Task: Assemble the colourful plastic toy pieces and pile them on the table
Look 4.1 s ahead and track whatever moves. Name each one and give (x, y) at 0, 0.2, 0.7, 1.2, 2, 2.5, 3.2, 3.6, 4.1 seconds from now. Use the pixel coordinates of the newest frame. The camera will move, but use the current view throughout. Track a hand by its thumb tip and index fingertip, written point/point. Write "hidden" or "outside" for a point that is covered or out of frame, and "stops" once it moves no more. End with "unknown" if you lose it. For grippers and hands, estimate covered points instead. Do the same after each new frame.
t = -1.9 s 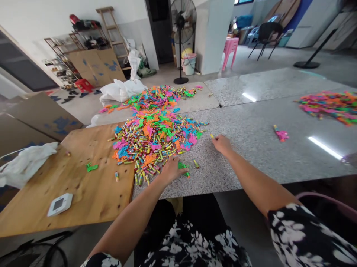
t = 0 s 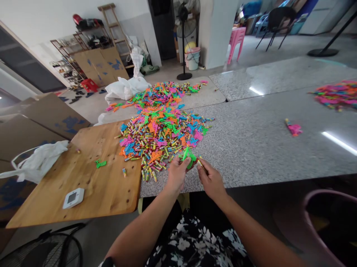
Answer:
green toy gun: (189, 156) (191, 156) (300, 125) stops
yellow toy dart: hidden (202, 159) (287, 122) (287, 122) (287, 122) (287, 122) (287, 122) (287, 122) hidden
blue and orange toy gun: hidden hidden hidden (173, 142) (187, 161) (189, 161) (191, 159) (195, 160) (293, 121)
yellow toy dart: (202, 160) (202, 160) (202, 160) (200, 153) (199, 161) (201, 163) (200, 162) (203, 164) (281, 117)
left hand: (192, 158)/(189, 159) (194, 158)/(192, 159) (186, 139)/(182, 134) (180, 144)/(179, 141) (187, 155)/(186, 161) unknown

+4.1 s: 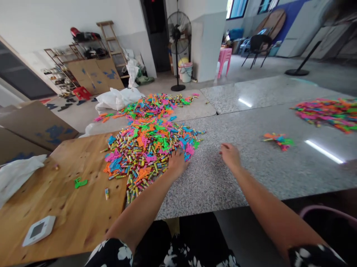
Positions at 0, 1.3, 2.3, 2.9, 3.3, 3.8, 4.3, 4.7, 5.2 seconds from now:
blue and pink toy gun: (189, 151) (175, 173) (200, 173) (273, 138) (273, 138) (273, 138) (273, 138) hidden hidden
yellow toy dart: hidden (183, 174) (209, 174) (262, 133) (262, 133) (262, 133) (262, 133) hidden hidden
pink toy gun: hidden hidden hidden hidden (158, 162) (151, 167) (172, 176) (167, 173) (172, 170)
yellow toy dart: hidden hidden hidden hidden (177, 182) (182, 192) (177, 178) (175, 184) (178, 183)
left hand: (189, 161)/(187, 153) (176, 173)/(173, 172) (194, 167)/(193, 168) (187, 164)/(191, 155) (167, 168)/(158, 156) (161, 174)/(158, 165) (177, 177)/(176, 179) (170, 172)/(169, 173) (175, 172)/(175, 173)
right hand: (223, 145)/(220, 143) (185, 178)/(183, 174) (213, 173)/(213, 177) (194, 144)/(194, 144) (183, 155)/(183, 154) (186, 193)/(184, 191) (178, 178)/(180, 178) (178, 184)/(180, 183) (182, 182)/(181, 182)

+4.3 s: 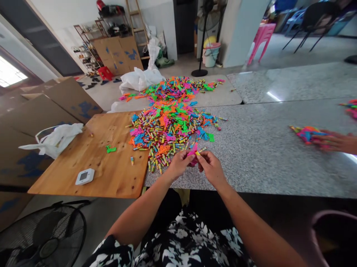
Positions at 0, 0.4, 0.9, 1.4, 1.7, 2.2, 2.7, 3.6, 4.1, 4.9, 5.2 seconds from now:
pink toy gun: (192, 153) (188, 149) (193, 147) (194, 150) (194, 151) (194, 152) (197, 151) (298, 126) stops
yellow toy dart: (198, 154) (196, 158) (199, 158) (203, 158) (203, 158) (204, 158) (208, 157) (299, 120) stops
blue and pink toy gun: hidden hidden hidden hidden hidden hidden hidden (201, 131) (205, 150) (198, 162) (197, 163)
yellow toy dart: hidden hidden hidden hidden hidden hidden hidden (205, 148) (216, 143) (205, 154) (205, 156)
left hand: (197, 155)/(194, 157) (189, 150)/(188, 151) (195, 150)/(194, 152) (196, 152)/(195, 154) (197, 153)/(195, 154) (197, 153)/(196, 156) (201, 152)/(201, 155) (206, 136)/(201, 131) (207, 149)/(207, 151) (202, 163)/(192, 166) (202, 164)/(193, 167)
right hand: (197, 155)/(198, 157) (197, 160)/(198, 160) (200, 160)/(199, 160) (204, 158)/(201, 159) (204, 157)/(202, 160) (204, 156)/(202, 161) (208, 154)/(206, 157) (202, 154)/(201, 153) (217, 146)/(218, 145) (206, 158)/(200, 153) (207, 161)/(199, 156)

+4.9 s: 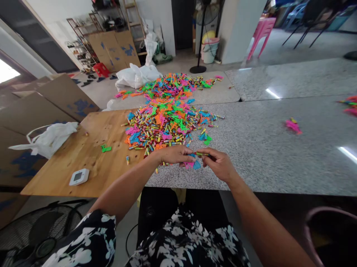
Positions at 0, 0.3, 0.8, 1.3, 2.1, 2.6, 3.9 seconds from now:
blue and pink toy gun: (192, 162) (192, 163) (237, 141) (279, 127) stops
yellow toy dart: (200, 154) (200, 156) (248, 145) (276, 131) (276, 131) (276, 131) hidden
green and blue toy gun: (206, 139) (206, 139) (206, 138) (201, 144) (188, 149) (186, 151) (268, 130)
pink toy dart: hidden hidden hidden (211, 126) (199, 147) (197, 151) (258, 128)
left hand: (197, 163)/(188, 165) (198, 164)/(188, 166) (206, 142)/(201, 142) (202, 148)/(197, 140) (191, 148)/(186, 149) (190, 150)/(184, 151) (192, 135)/(193, 134)
right hand: (202, 157)/(196, 152) (202, 160)/(195, 156) (248, 147)/(246, 145) (214, 130)/(214, 126) (200, 150)/(197, 146) (198, 156)/(195, 150) (202, 154)/(203, 155)

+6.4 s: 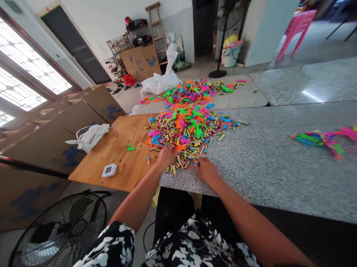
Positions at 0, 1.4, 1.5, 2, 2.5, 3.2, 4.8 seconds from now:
orange toy gun: (179, 148) (198, 164) (199, 164) (211, 176) (265, 147) (292, 138) (292, 138)
blue toy dart: (197, 162) (207, 160) (209, 161) (222, 174) (276, 154) (276, 137) (276, 137)
orange toy gun: hidden hidden hidden hidden hidden (180, 125) (202, 150)
blue toy dart: hidden hidden hidden hidden (196, 171) (201, 169) (206, 160)
left hand: (180, 152)/(176, 151) (203, 158)/(199, 160) (204, 159)/(200, 160) (217, 169)/(212, 169) (195, 145)/(194, 146) (186, 129)/(181, 126) (197, 144)/(216, 154)
right hand: (197, 167)/(199, 165) (210, 161)/(207, 158) (211, 163)/(208, 160) (223, 175)/(221, 173) (272, 159)/(269, 158) (203, 171)/(203, 171) (210, 159)/(207, 159)

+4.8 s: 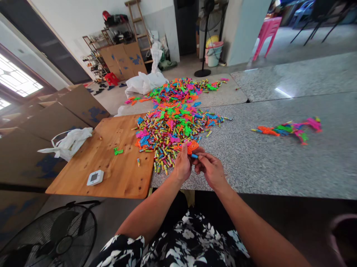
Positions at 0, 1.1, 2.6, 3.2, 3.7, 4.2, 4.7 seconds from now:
orange toy gun: (191, 148) (301, 137) stops
orange and pink toy gun: hidden (168, 123) (186, 160) (187, 162) (198, 168) (307, 127) (307, 127)
blue toy dart: hidden (201, 145) (197, 145) (194, 154) (205, 163) hidden hidden
left hand: (185, 142)/(204, 150) (172, 125)/(166, 125) (188, 157)/(187, 160) (190, 158)/(187, 161) (201, 163)/(197, 166) (199, 125)/(201, 121) (217, 122)/(215, 114)
right hand: (198, 156)/(196, 156) (201, 146)/(200, 147) (194, 148)/(196, 149) (195, 157)/(197, 154) (205, 167)/(208, 165) (264, 137)/(265, 137) (224, 122)/(229, 117)

